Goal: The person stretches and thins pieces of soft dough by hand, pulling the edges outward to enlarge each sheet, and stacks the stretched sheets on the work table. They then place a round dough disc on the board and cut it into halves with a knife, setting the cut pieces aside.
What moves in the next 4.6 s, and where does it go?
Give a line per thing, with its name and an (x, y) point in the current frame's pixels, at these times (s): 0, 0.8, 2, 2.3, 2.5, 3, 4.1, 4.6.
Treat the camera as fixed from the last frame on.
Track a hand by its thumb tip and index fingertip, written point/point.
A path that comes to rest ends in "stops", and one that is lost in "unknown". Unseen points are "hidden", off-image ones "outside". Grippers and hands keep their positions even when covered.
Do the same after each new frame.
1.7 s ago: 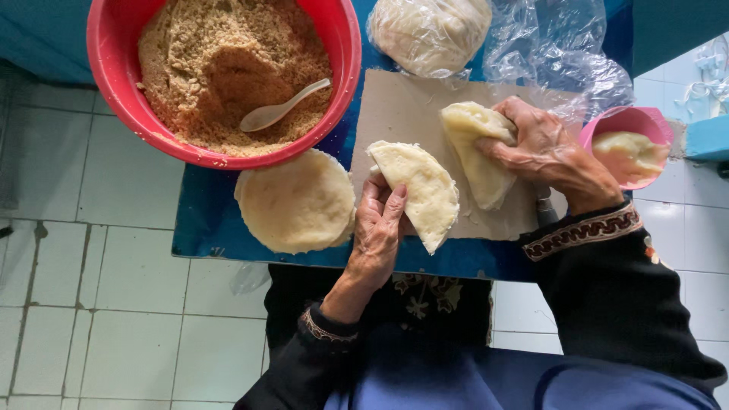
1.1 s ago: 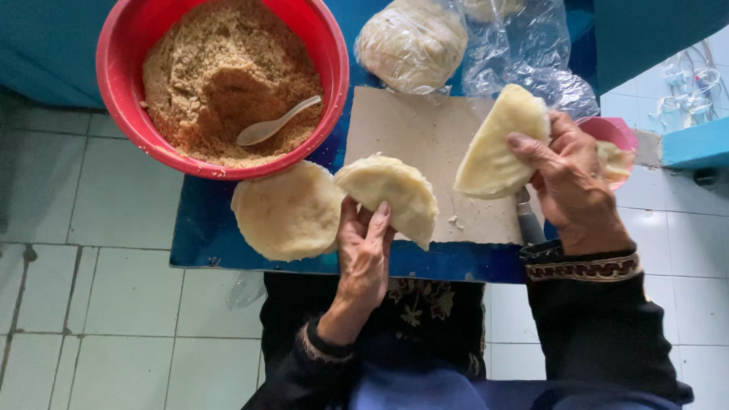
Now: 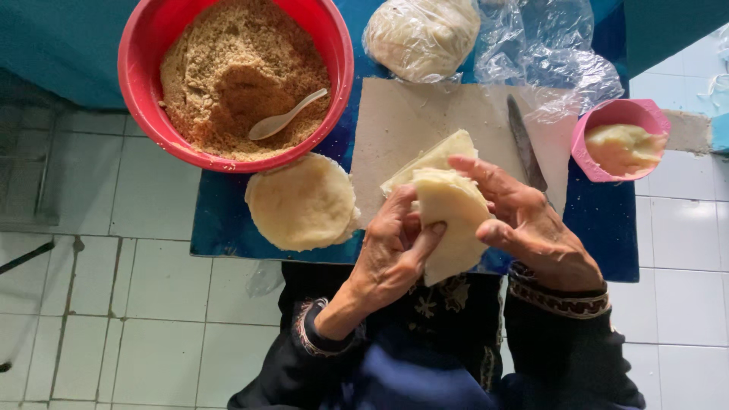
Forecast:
half-moon stack of dough sheets: (451, 221) (443, 171) (434, 176) (434, 175) (424, 186) (440, 177) stops
kitchen knife with dark handle: (533, 171) (533, 171) (533, 171) (533, 171) (533, 171) (533, 171) (477, 210) (470, 214)
left hand: (443, 226)/(441, 184) (415, 181)/(405, 148) (425, 221)/(410, 156) (420, 218)/(413, 157) (430, 218)/(416, 156) (433, 223)/(423, 157) (444, 240)/(448, 195) (433, 246)/(420, 201)
right hand: (474, 224)/(460, 161) (468, 160)/(471, 155) (451, 150)/(459, 115) (446, 153)/(449, 129) (425, 159)/(422, 143) (463, 163)/(466, 138) (488, 252)/(490, 212) (468, 262)/(479, 220)

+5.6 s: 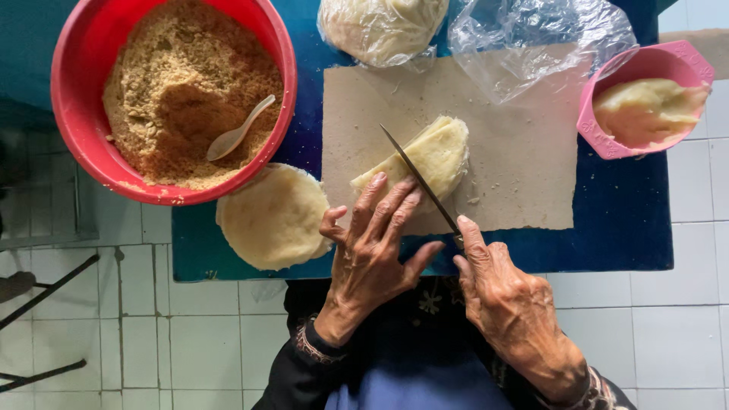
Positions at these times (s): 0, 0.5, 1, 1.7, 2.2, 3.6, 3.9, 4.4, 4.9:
kitchen knife with dark handle: (449, 220) (449, 219) (443, 215) (446, 217) (444, 217) (466, 250) (439, 213) (469, 259) (571, 261)
left hand: (436, 240)/(415, 187) (418, 201)/(415, 170) (413, 201)/(415, 172) (413, 202)/(418, 175) (424, 206)/(415, 174) (416, 194)/(414, 166) (418, 195)/(415, 165) (413, 193)/(409, 163) (385, 174)/(358, 147)
right hand: (459, 263)/(465, 213) (462, 260)/(465, 210) (457, 255)/(459, 209) (465, 257)/(469, 217) (461, 253)/(467, 214) (476, 279)/(487, 244) (453, 240)/(467, 208) (480, 289)/(491, 261) (552, 289)/(562, 251)

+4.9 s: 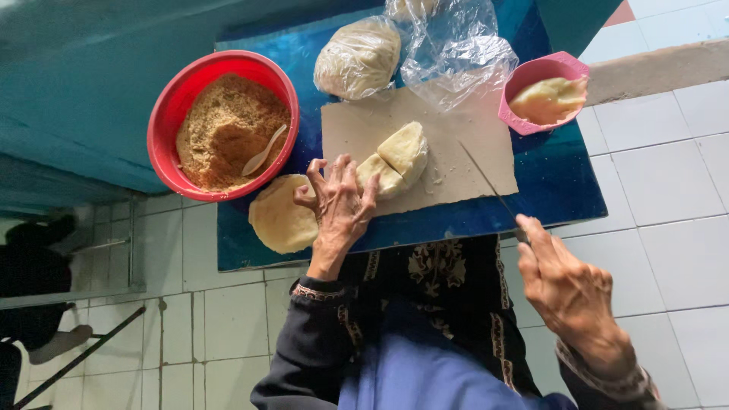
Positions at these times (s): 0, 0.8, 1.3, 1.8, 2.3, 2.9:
kitchen knife with dark handle: (506, 205) (461, 149) stops
wedge of layered dough: (378, 177) (388, 197) (353, 201) (363, 206) (376, 209) (397, 179)
wedge of layered dough: (406, 149) (406, 149) (407, 158) (404, 158) (378, 162) (383, 148)
left hand: (376, 180)/(353, 163) (391, 212)/(371, 190) (358, 214)/(345, 190) (368, 221)/(353, 195) (365, 212)/(364, 190) (383, 189)/(380, 164)
right hand: (522, 252)/(524, 219) (438, 171)/(452, 139) (407, 156)/(424, 132) (409, 163)/(412, 146) (385, 174)/(391, 145) (404, 200)/(407, 141)

